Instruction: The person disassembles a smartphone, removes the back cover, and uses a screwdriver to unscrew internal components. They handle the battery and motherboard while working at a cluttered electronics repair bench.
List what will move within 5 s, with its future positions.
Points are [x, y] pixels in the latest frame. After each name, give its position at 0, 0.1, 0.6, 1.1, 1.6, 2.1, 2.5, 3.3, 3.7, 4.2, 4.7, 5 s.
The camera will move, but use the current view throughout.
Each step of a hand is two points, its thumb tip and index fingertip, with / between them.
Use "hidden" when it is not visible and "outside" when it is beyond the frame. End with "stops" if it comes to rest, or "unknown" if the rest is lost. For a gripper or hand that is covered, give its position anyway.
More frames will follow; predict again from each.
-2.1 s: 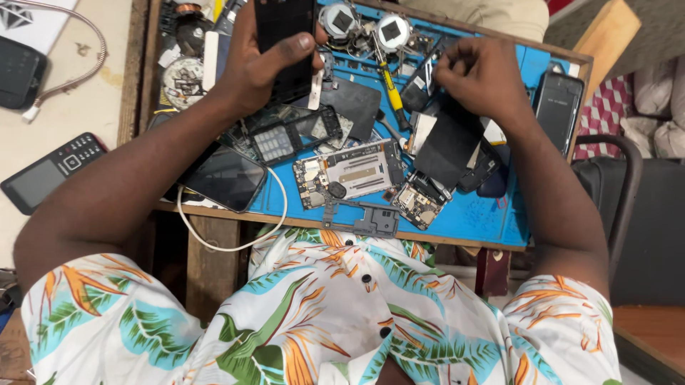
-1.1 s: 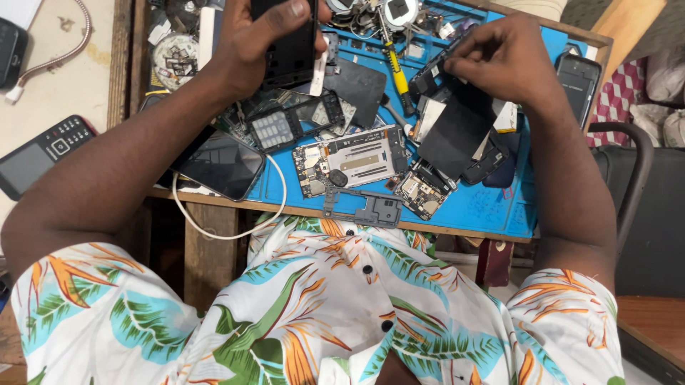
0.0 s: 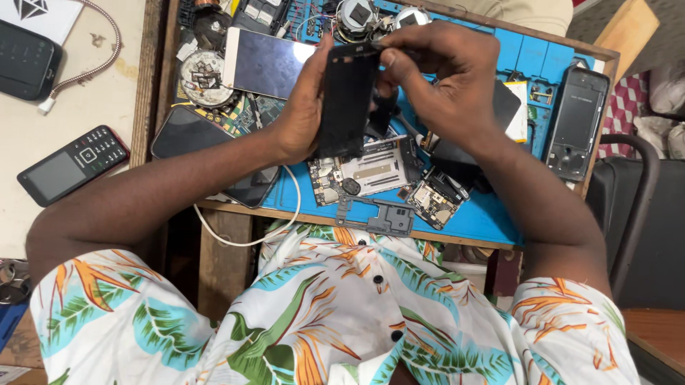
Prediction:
black smartphone screen assembly: [348, 102] [364, 105] [373, 137] [364, 154] [365, 153] [383, 146] [381, 170] [390, 175] stops
thin metal pry tool: hidden hidden [394, 104] [404, 117] [414, 130] [410, 141] [391, 155] hidden hidden hidden hidden hidden
left hand: [324, 40]/[384, 64] [331, 51]/[380, 50] [348, 143]/[398, 74] [322, 176]/[400, 129] [321, 180]/[398, 139] [373, 135]/[392, 91] [362, 190]/[407, 130] [358, 180]/[403, 123] [365, 179]/[412, 124] [364, 177]/[411, 100] [360, 176]/[407, 92] [360, 179]/[407, 93]
right hand: [384, 55]/[381, 42] [379, 53]/[376, 41] [401, 111]/[401, 102] [407, 135]/[407, 128] [422, 129]/[425, 122] [425, 143]/[428, 137] [401, 157]/[404, 149] [391, 155]/[389, 147] [397, 150]/[396, 142] [392, 154]/[396, 148] stops

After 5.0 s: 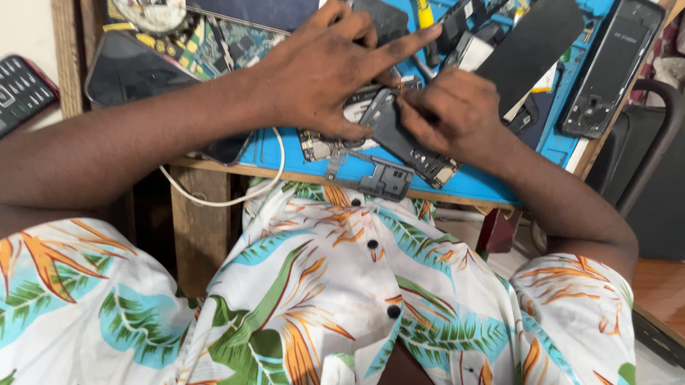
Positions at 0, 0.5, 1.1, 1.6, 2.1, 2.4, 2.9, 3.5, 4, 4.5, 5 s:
right hand: [399, 110]/[406, 102] [401, 100]/[406, 90] [401, 97]/[406, 84] [397, 99]/[401, 88] [397, 101]/[400, 90] [401, 94]/[402, 85] [403, 95]/[404, 85] [405, 91]/[404, 81] [403, 99]/[401, 89] [406, 100]/[403, 91] [403, 101]/[397, 92]

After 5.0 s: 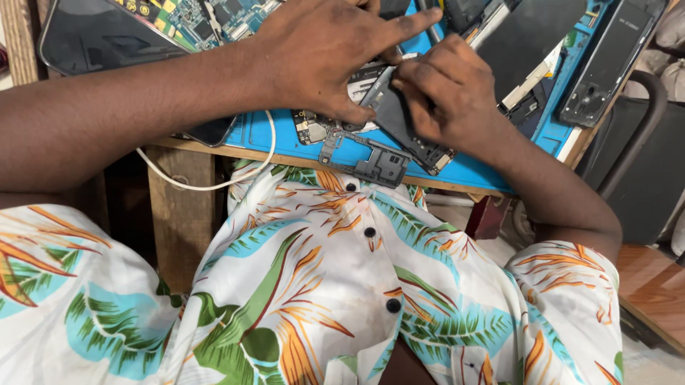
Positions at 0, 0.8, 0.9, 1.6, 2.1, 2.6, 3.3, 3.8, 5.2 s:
black smartphone screen assembly: [405, 119] [411, 119] [408, 119] [417, 99] [402, 97] [402, 98] [395, 96] [397, 95] [407, 95]
left hand: [364, 115]/[437, 5] [365, 111]/[433, 12] [366, 114]/[437, 11] [374, 117]/[450, 22] [371, 120]/[453, 19] [373, 116]/[448, 13] [372, 116]/[448, 8] [378, 119]/[446, 2] [378, 120]/[446, 2]
right hand: [405, 80]/[401, 70] [407, 72]/[410, 62] [405, 74]/[409, 64] [418, 69]/[425, 59] [406, 81]/[402, 60] [409, 75]/[407, 58] [407, 88]/[397, 72] [409, 94]/[400, 77] [411, 72]/[407, 56]

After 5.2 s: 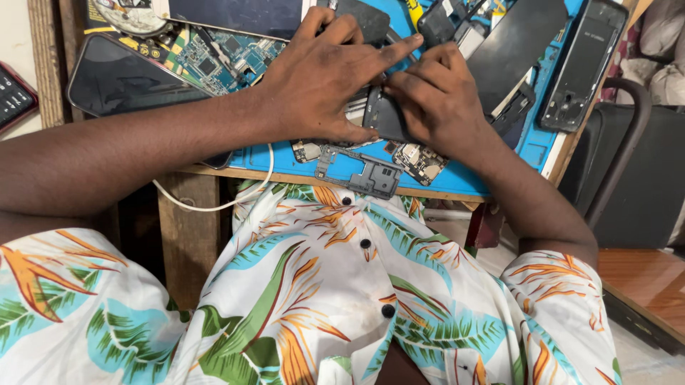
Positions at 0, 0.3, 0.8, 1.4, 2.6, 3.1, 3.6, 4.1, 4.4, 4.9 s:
left hand: [367, 142]/[416, 37] [370, 145]/[417, 33] [367, 140]/[416, 31] [367, 142]/[412, 30] [367, 142]/[408, 28] [371, 143]/[418, 38] [370, 141]/[421, 44] [368, 141]/[422, 48] [373, 141]/[390, 79] [378, 124]/[378, 104]
right hand: [394, 97]/[388, 83] [399, 108]/[386, 95] [399, 102]/[384, 87] [394, 103]/[381, 89] [392, 112]/[377, 98] [385, 116]/[381, 101] [388, 116]/[379, 102] [387, 115]/[384, 103] [396, 111]/[397, 100] [395, 113]/[395, 102]

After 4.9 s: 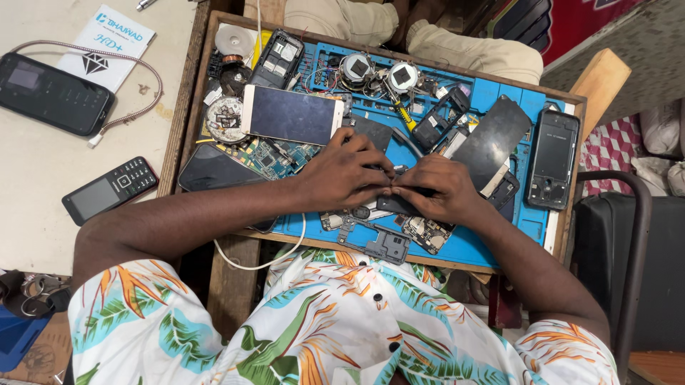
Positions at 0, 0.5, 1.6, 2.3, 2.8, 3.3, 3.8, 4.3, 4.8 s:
left hand: [384, 199]/[385, 186] [381, 190]/[383, 181] [377, 212]/[382, 166] stops
right hand: [397, 192]/[397, 184] [405, 180]/[404, 173] [397, 179]/[402, 170] [398, 185]/[395, 174] [403, 188]/[393, 177] [398, 177]/[396, 169] [404, 184]/[394, 176] [399, 183]/[395, 175] [403, 189]/[393, 183]

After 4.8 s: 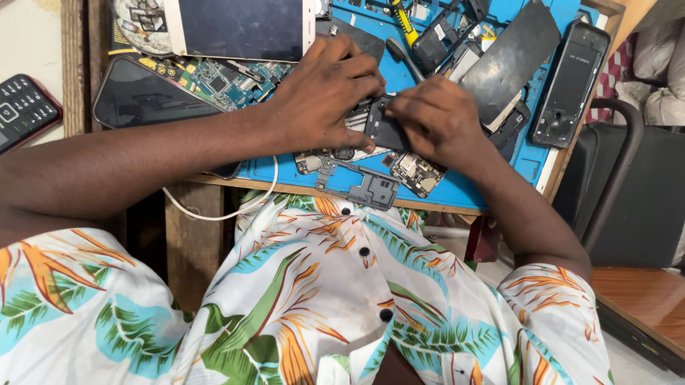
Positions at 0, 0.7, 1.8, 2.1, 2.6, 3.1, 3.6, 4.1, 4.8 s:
black smartphone screen assembly: [391, 127] [387, 122] [389, 122] [388, 127] [385, 116] [385, 118] [383, 120] [383, 120] [387, 114]
right hand: [399, 121]/[389, 113] [398, 129]/[389, 120] [387, 110]/[395, 104] [387, 107]/[395, 103] [391, 149]/[378, 130] [395, 139]/[382, 124] [395, 126]/[387, 114] [394, 129]/[385, 117] [396, 144]/[384, 131]

